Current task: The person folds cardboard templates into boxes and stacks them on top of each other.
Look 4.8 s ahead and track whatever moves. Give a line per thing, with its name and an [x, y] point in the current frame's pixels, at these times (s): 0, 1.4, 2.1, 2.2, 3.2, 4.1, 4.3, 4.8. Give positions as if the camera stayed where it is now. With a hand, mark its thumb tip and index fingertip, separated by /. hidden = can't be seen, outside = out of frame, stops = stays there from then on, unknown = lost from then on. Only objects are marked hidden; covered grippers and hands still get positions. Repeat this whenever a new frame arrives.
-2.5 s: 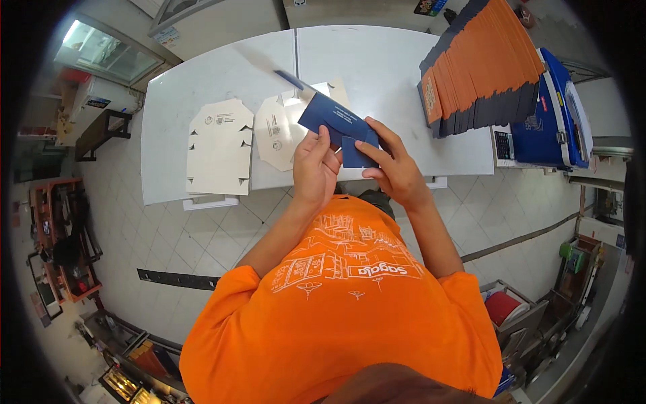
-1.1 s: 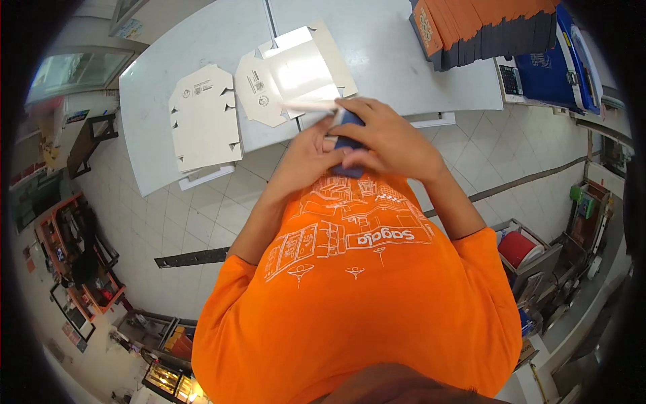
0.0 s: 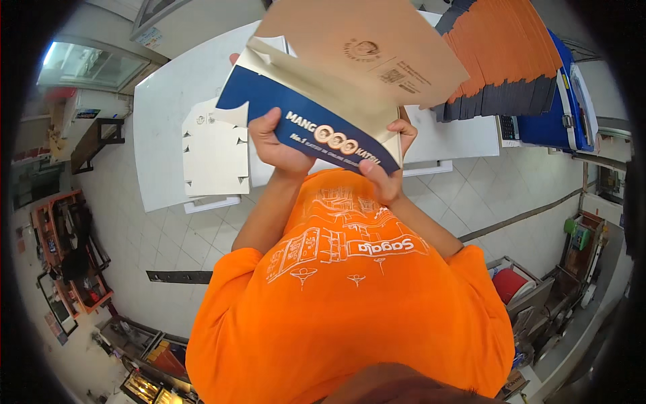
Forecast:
blue and orange cardboard box: [328, 101] [336, 177] [355, 185] [359, 183] [449, 153] [521, 47] [500, 33] [506, 42]
left hand: [260, 105]/[274, 73] [332, 181]/[332, 181] [357, 176]/[363, 177] [361, 174]/[368, 174] [434, 175]/[419, 153] [505, 97]/[507, 71] [501, 92]/[511, 67] [502, 99]/[504, 73]
right hand: [360, 159]/[390, 125] [352, 167]/[351, 156] [367, 160]/[360, 149] [370, 156]/[365, 143] [488, 181]/[510, 176] [519, 68]/[518, 51] [495, 56]/[491, 41] [495, 76]/[482, 61]

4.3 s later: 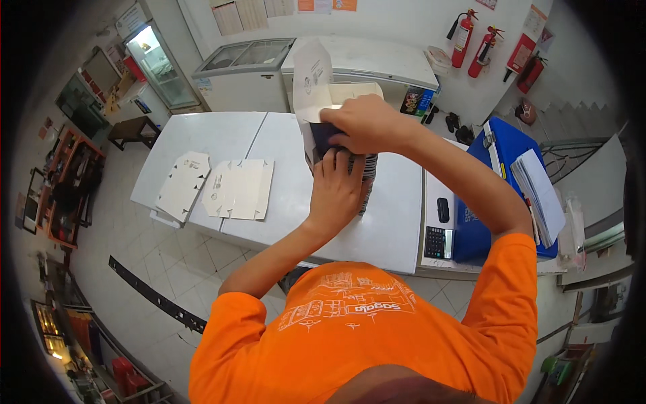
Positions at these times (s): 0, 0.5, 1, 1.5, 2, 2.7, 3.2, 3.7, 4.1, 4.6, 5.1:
blue and orange cardboard box: [338, 111] [338, 117] [302, 77] stops
blue and orange cardboard box: [240, 189] [240, 189] [240, 189] [236, 190] [224, 167] [189, 165] [197, 175] [198, 229] [199, 239] [206, 169] [203, 193]
left hand: [364, 178]/[360, 145] [367, 186]/[360, 154] [296, 214]/[292, 206] [268, 199]/[264, 200] [243, 218]/[246, 205] [209, 172]/[220, 172] [210, 186]/[218, 187] [207, 246]/[222, 248] [210, 246]/[229, 236] [206, 192]/[197, 154] [210, 207]/[213, 203]
right hand: [337, 136]/[335, 123] [322, 152]/[328, 144] [374, 171]/[381, 138] [251, 235]/[274, 226] [249, 184]/[258, 165] [226, 199]/[217, 182] [215, 204]/[217, 192] [216, 238]/[215, 225] [212, 240]/[215, 232] [264, 208]/[275, 194] [227, 207]/[228, 203]

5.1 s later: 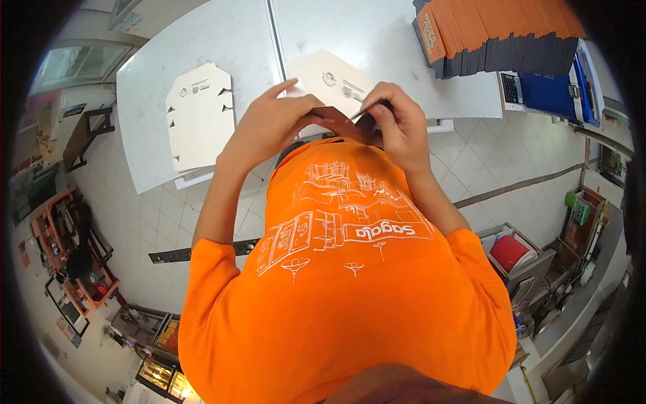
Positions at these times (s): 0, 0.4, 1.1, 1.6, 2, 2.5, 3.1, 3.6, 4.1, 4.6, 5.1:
blue and orange cardboard box: [338, 106] [325, 142] [317, 57] [312, 42] [351, 5] hidden hidden hidden [551, 20] [534, 3] hidden
left hand: [316, 119]/[320, 111] [328, 143]/[339, 146] [309, 53]/[322, 49] [304, 33]/[321, 39] [331, 40]/[351, 48] unknown
right hand: [365, 109]/[363, 101] [342, 138]/[334, 128] [337, 102]/[333, 72] [351, 78]/[344, 42] [364, 63]/[372, 36] unknown

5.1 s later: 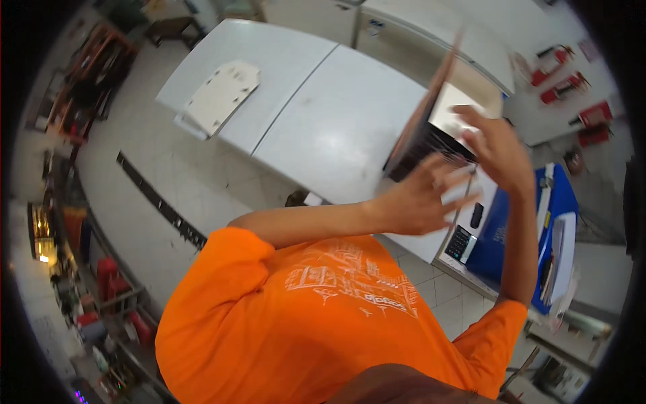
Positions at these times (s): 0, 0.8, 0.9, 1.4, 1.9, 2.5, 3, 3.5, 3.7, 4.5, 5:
bunch of flat cardboard templates: [221, 97] [221, 97] [221, 95] [216, 91] [212, 53] [241, 63] [237, 42] [245, 65] [239, 67] [244, 62] [223, 55]
left hand: [447, 223]/[468, 196] [244, 120]/[240, 112] [244, 119]/[242, 114] [236, 111]/[237, 107] [197, 58]/[203, 55] [227, 84]/[236, 82] [232, 92]/[264, 86] [228, 89]/[242, 89] [221, 107]/[236, 105] [219, 64]/[246, 77] [217, 99]/[228, 94]
right hand: [457, 127]/[456, 110] [480, 280]/[493, 186] [325, 162]/[397, 141] [255, 86]/[294, 93] [276, 83]/[282, 84] [300, 92]/[320, 88] [258, 109]/[288, 93] [289, 121]/[303, 115] [296, 102]/[304, 102] [299, 98]/[322, 88] [286, 72]/[293, 71]

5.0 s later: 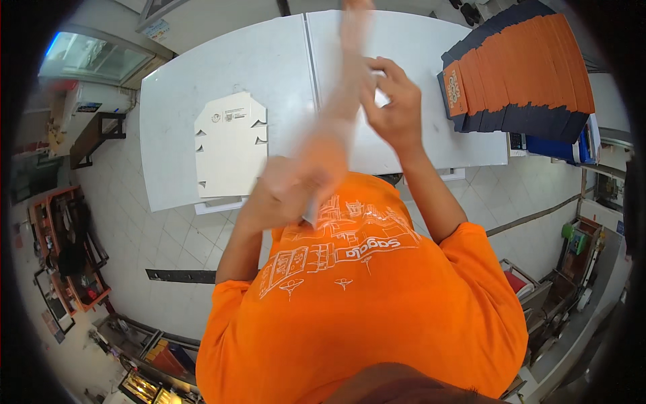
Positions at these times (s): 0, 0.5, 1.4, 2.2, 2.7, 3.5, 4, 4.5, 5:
bunch of flat cardboard templates: [335, 116] [320, 114] [348, 117] [354, 129] [327, 108] [298, 87] [331, 68] [348, 56] [337, 52]
left hand: [312, 170]/[315, 153] [282, 142]/[285, 127] [271, 131]/[279, 122] [307, 182]/[301, 157] [294, 165]/[294, 150] [297, 140]/[295, 129] [296, 126]/[295, 102] [320, 110]/[322, 97] [297, 115]/[300, 96]
right hand: [363, 82]/[368, 76] [358, 117]/[358, 97] [397, 121]/[386, 116] [435, 117]/[409, 105] [401, 161]/[386, 125] [388, 94]/[378, 87] [393, 80]/[400, 62] [381, 94]/[392, 76] [387, 79]/[395, 62]

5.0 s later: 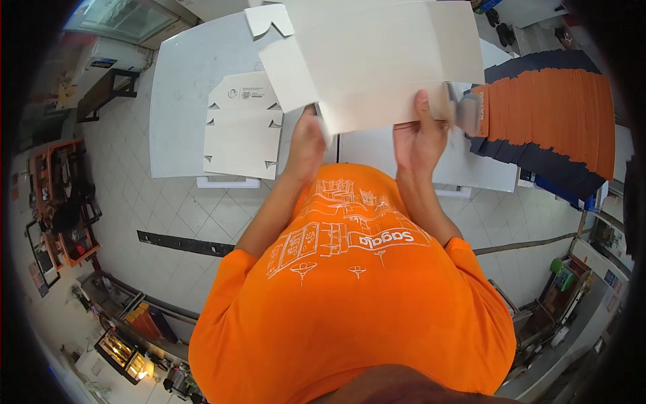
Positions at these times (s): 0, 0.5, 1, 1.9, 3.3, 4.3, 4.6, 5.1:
bunch of flat cardboard templates: [373, 53] [360, 65] [345, 104] [347, 81] [338, 117] [288, 138] stops
blue and orange cardboard template: hidden hidden hidden hidden hidden [346, 79] [304, 84] [336, 96]
left hand: [321, 111]/[325, 89] [336, 131]/[338, 120] [212, 94]/[239, 74] [271, 90]/[281, 72] [295, 100]/[286, 93] [293, 79]/[305, 66] [313, 75]/[321, 63] [330, 107]/[344, 100]
right hand: [420, 92]/[431, 76] [453, 94]/[427, 72] [437, 100]/[427, 75] [433, 65]/[429, 61] [375, 105]/[394, 92] [367, 125]/[338, 113] [377, 102]/[383, 79] [352, 123]/[354, 107]

